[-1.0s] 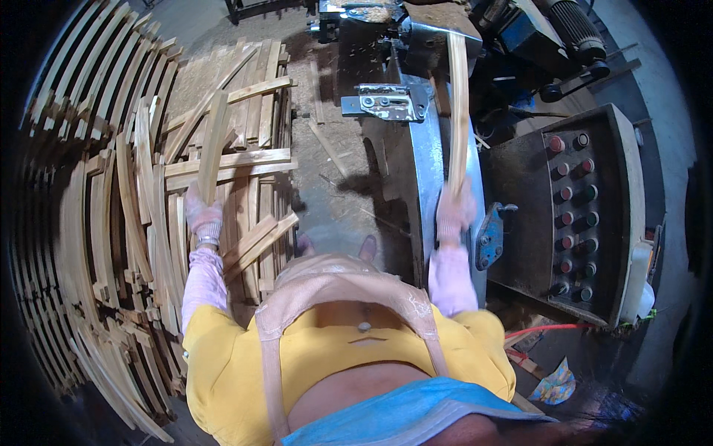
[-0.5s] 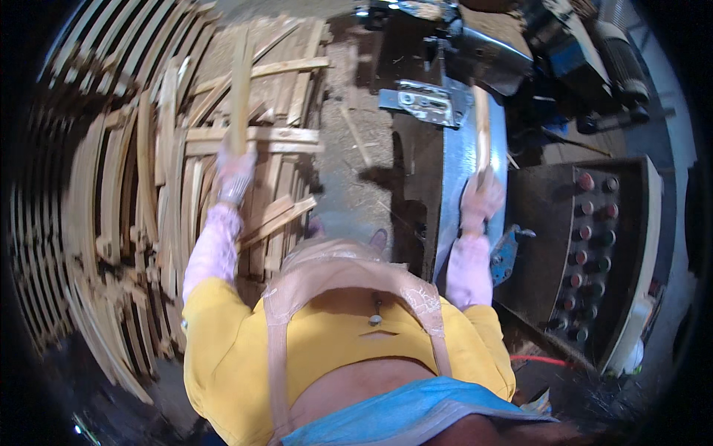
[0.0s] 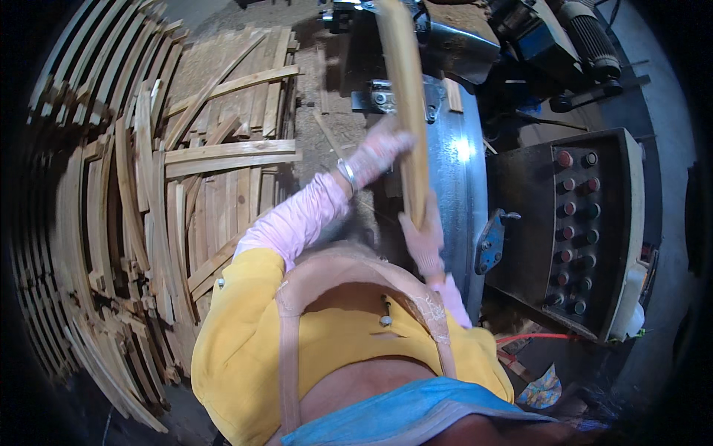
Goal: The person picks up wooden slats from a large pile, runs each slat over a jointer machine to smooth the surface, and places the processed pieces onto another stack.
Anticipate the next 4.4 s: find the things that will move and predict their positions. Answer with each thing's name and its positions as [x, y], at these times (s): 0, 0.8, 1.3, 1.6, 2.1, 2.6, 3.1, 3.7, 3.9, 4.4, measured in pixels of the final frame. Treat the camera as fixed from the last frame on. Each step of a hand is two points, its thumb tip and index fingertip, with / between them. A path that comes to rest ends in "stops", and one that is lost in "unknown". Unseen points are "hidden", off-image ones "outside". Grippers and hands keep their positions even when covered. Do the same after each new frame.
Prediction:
pale wooden slat: [409, 109] [474, 113] [455, 156] [453, 118] [462, 130] [462, 130] [462, 130] [462, 130] hidden hidden
pale wooden slat with knots: [209, 282] [209, 282] [237, 248] [179, 168] [373, 194] [450, 258] [455, 252] [460, 215] [474, 211] [487, 122]
long pale wooden slat: [213, 265] [213, 265] [234, 240] [170, 169] [370, 162] [397, 174] [390, 186] [188, 218] [197, 247] [176, 207]
left hand: [409, 139]/[408, 123] [312, 212]/[296, 183] [244, 259]/[234, 248] [195, 209]/[179, 201] [379, 87]/[390, 95] [352, 126]/[359, 135] [389, 121]/[391, 129] [165, 147]/[171, 164] [156, 193]/[168, 202] [147, 173]/[158, 170]
right hand: [403, 217]/[430, 192] [454, 177]/[475, 167] [456, 220]/[472, 216] [453, 159]/[464, 153] [396, 235]/[418, 205] [425, 349]/[443, 339] [431, 290]/[455, 276] [450, 259]/[459, 255] [450, 226]/[455, 218] [452, 136]/[456, 131]

